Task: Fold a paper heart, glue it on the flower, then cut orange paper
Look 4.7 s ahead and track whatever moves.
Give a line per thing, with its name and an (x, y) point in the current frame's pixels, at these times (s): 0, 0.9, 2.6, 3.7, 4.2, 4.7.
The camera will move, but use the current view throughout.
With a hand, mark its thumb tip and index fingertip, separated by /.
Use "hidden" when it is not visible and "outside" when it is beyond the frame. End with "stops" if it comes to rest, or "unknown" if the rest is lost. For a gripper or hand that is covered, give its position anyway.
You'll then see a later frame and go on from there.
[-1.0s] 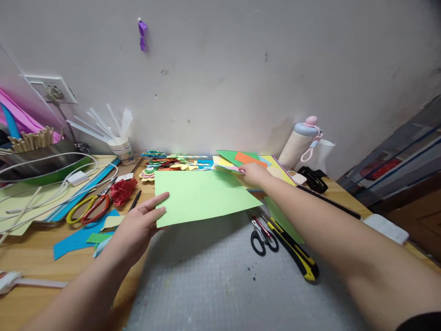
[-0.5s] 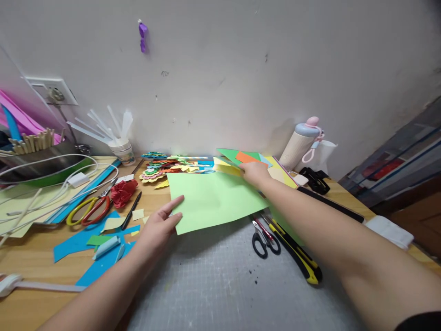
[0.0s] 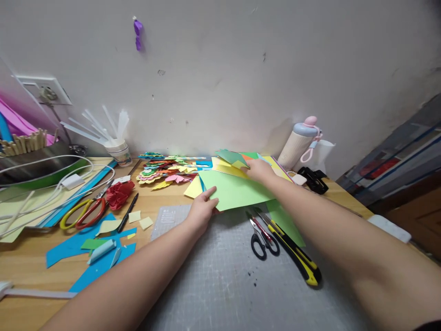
light green paper sheet: (234, 190) (238, 182) hidden hidden hidden hidden
pile of assorted colored paper and scraps: (245, 162) (250, 165) (253, 169) stops
left hand: (219, 196)/(216, 188) (218, 158)/(218, 159) (223, 171)/(221, 171) (229, 183)/(227, 180) (228, 175)/(225, 173) (220, 174)/(217, 173)
right hand: (243, 170)/(245, 167) (243, 174)/(238, 167) (242, 181)/(237, 172) (249, 175)/(240, 166) (239, 180)/(236, 171) (243, 174)/(240, 170)

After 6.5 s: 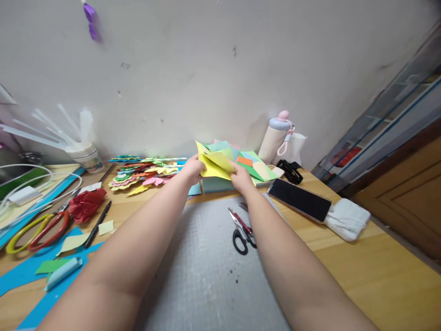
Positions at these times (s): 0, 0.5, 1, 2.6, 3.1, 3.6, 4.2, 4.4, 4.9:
pile of assorted colored paper and scraps: (241, 162) (237, 170) (228, 187) stops
stack of yellow, blue, red and orange sheets: (215, 165) (189, 194) (97, 295) hidden hidden (156, 321) (198, 222) (202, 220) (180, 238)
black-handled scissors: (241, 232) (241, 232) (241, 232) (244, 237) (276, 228) (336, 254) (355, 265) stops
yellow and black utility knife: (244, 207) (244, 207) (244, 207) (244, 207) (267, 225) (323, 250) (362, 283) stops

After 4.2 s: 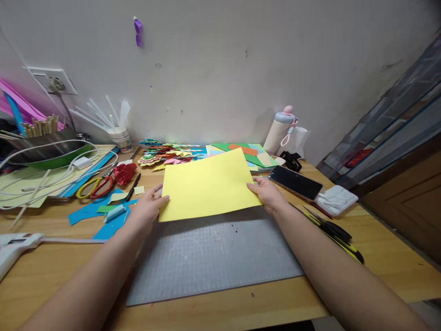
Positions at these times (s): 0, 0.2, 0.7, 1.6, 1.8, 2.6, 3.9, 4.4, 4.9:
stack of yellow, blue, red and orange sheets: (208, 187) (211, 186) (196, 191) (193, 191) (192, 191) (192, 190) (195, 191) stops
left hand: (172, 198)/(165, 188) (188, 206)/(185, 193) (223, 200)/(223, 198) (219, 201)/(215, 205) (220, 202)/(216, 205) (221, 204)/(217, 206) (218, 198)/(214, 205) (218, 198)/(213, 206) (215, 196)/(207, 206)
right hand: (243, 186)/(245, 182) (242, 184)/(244, 183) (228, 204)/(221, 187) (219, 217)/(221, 188) (219, 217)/(221, 188) (219, 219)/(220, 189) (223, 207)/(223, 195) (227, 206)/(221, 196) (232, 199)/(224, 197)

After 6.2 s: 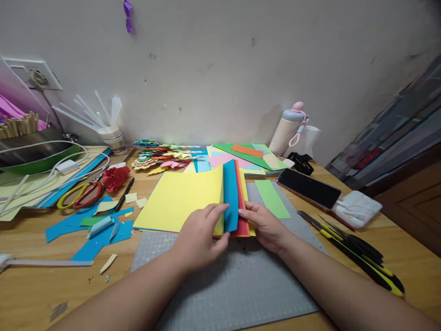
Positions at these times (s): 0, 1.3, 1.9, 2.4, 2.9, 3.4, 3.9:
single yellow paper sheet: (247, 196) (246, 217) (247, 218) (236, 219) (243, 223) (249, 206) (247, 219)
left hand: (227, 233)/(231, 206) (215, 212)/(211, 222) (222, 223)/(229, 209) (214, 208)/(210, 218) (224, 222)/(212, 230) (212, 211)/(212, 213) (217, 220)/(227, 209)
right hand: (237, 210)/(229, 204) (240, 203)/(231, 200) (241, 203)/(233, 202) (237, 205)/(232, 206) (242, 201)/(232, 206) (237, 210)/(234, 213) (242, 201)/(234, 200)

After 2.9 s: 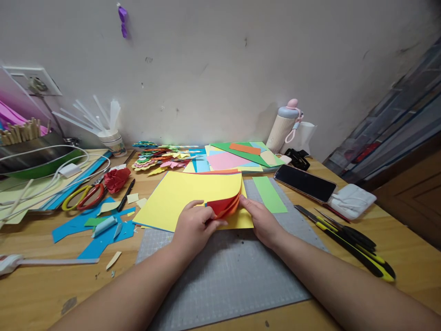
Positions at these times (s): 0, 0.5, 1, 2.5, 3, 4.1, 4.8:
stack of yellow, blue, red and orange sheets: (195, 198) (194, 196) (195, 197) (201, 196) (203, 198) (205, 196) (206, 196)
single yellow paper sheet: (240, 218) (245, 202) (244, 214) (306, 126) (208, 196) (188, 192) (191, 193)
left hand: (222, 218)/(211, 226) (210, 208)/(210, 209) (215, 216)/(225, 205) (214, 231)/(222, 228) (216, 230)/(225, 211) (207, 207)/(216, 188) (231, 233)/(226, 205)
right hand: (238, 197)/(229, 202) (234, 206)/(231, 209) (239, 197)/(232, 196) (325, 168)/(356, 147) (239, 207)/(246, 189) (251, 190)/(255, 179) (241, 201)/(235, 195)

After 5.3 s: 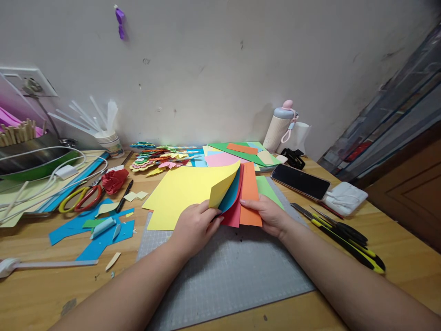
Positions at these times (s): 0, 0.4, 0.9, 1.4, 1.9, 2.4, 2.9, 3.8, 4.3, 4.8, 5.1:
stack of yellow, blue, red and orange sheets: (205, 195) (205, 195) (203, 198) (208, 200) (215, 165) (214, 177) (216, 181) (213, 177) (206, 205) (215, 161) (208, 170)
single yellow paper sheet: (189, 192) (189, 192) (200, 194) (208, 200) (215, 165) (214, 177) (216, 181) (213, 177) (206, 205) hidden hidden
left hand: (220, 218)/(221, 215) (225, 225)/(223, 217) (212, 215)/(226, 195) (227, 232)/(233, 220) (168, 175)/(167, 165) (171, 190)/(177, 178) (181, 198)/(181, 182) (178, 183)/(178, 178) (166, 183)/(162, 160) (174, 177)/(171, 171) (179, 183)/(177, 179)
right hand: (239, 201)/(233, 193) (238, 201)/(232, 196) (239, 207)/(231, 195) (239, 205)/(236, 195) (264, 185)/(261, 171) (254, 191)/(249, 177) (250, 196)/(246, 183) (252, 187)/(250, 178) (255, 195)/(247, 190) unknown

